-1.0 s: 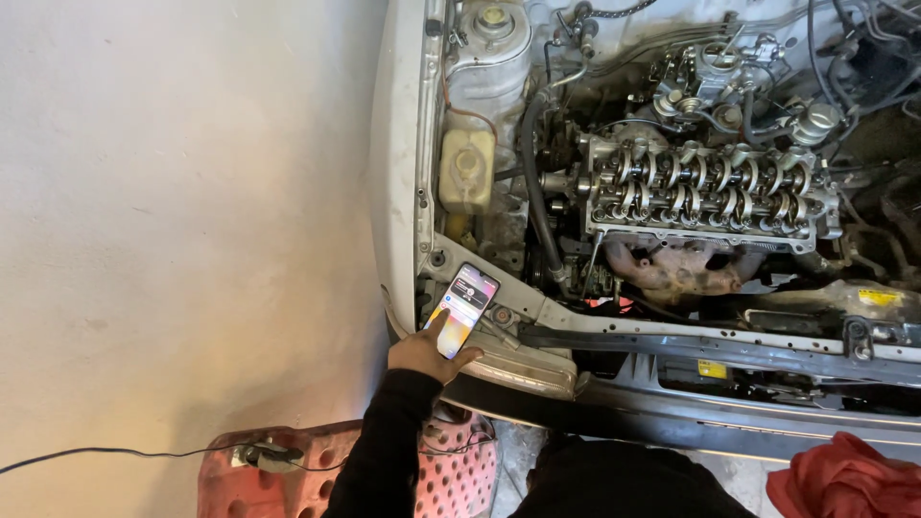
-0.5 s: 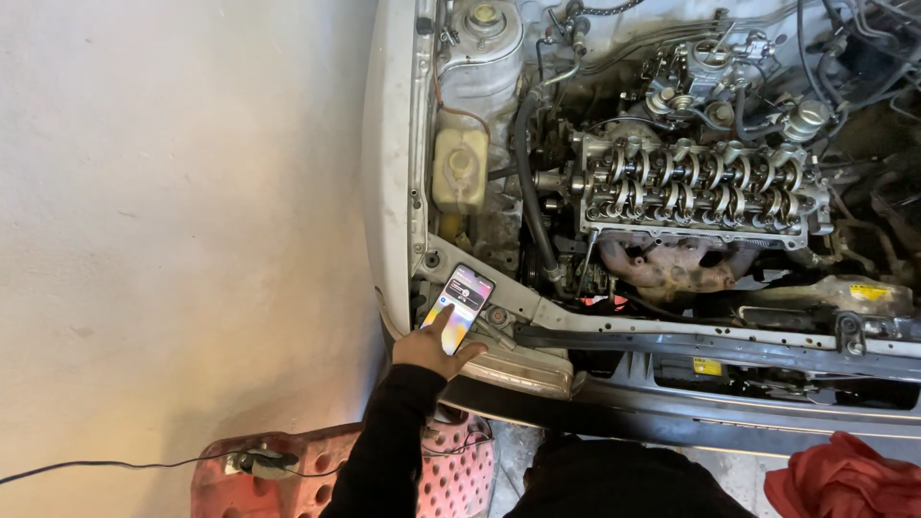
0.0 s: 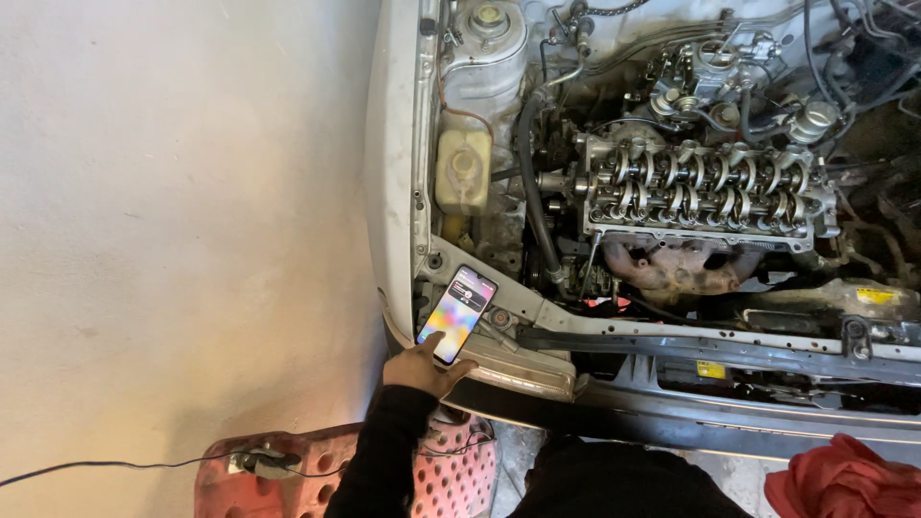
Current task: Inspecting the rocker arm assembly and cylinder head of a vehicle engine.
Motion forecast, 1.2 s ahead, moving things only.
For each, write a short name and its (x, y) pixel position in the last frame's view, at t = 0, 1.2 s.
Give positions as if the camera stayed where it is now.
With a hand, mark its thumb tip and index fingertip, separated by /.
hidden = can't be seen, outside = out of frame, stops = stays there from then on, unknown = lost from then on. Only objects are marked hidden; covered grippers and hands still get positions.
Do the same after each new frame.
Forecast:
red cloth rag: (843, 482) (823, 403)
left hand: (475, 365)/(440, 333) (830, 463)/(818, 410)
right hand: (832, 517)/(821, 472) (777, 403)/(749, 364)

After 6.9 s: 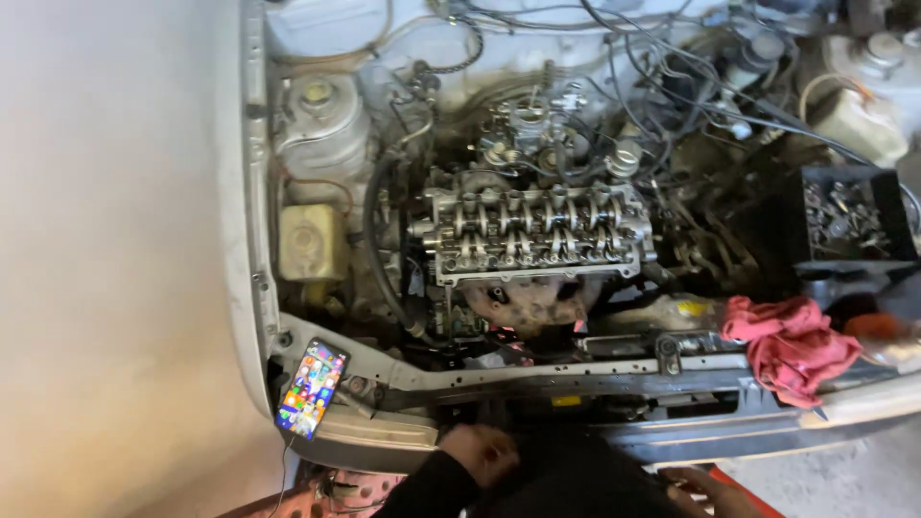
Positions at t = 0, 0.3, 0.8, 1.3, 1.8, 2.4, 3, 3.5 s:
socket wrench with orange handle: (440, 308) (449, 297) (427, 298) (394, 298) (437, 230) (432, 186) (427, 144) (480, 146)
left hand: (511, 452)/(505, 446) (465, 322)/(451, 319) (440, 317)/(429, 322) (383, 282)/(407, 269) (421, 256)/(421, 240) (418, 213)/(414, 214) (461, 206)/(460, 200) (475, 188)/(473, 150)
right hand: (679, 497)/(668, 475) (678, 488)/(671, 460) (682, 490)/(679, 463) (635, 404)/(624, 375) (650, 404)/(635, 376) (586, 341)/(574, 316) (474, 223)/(473, 213) (450, 212)/(445, 212)

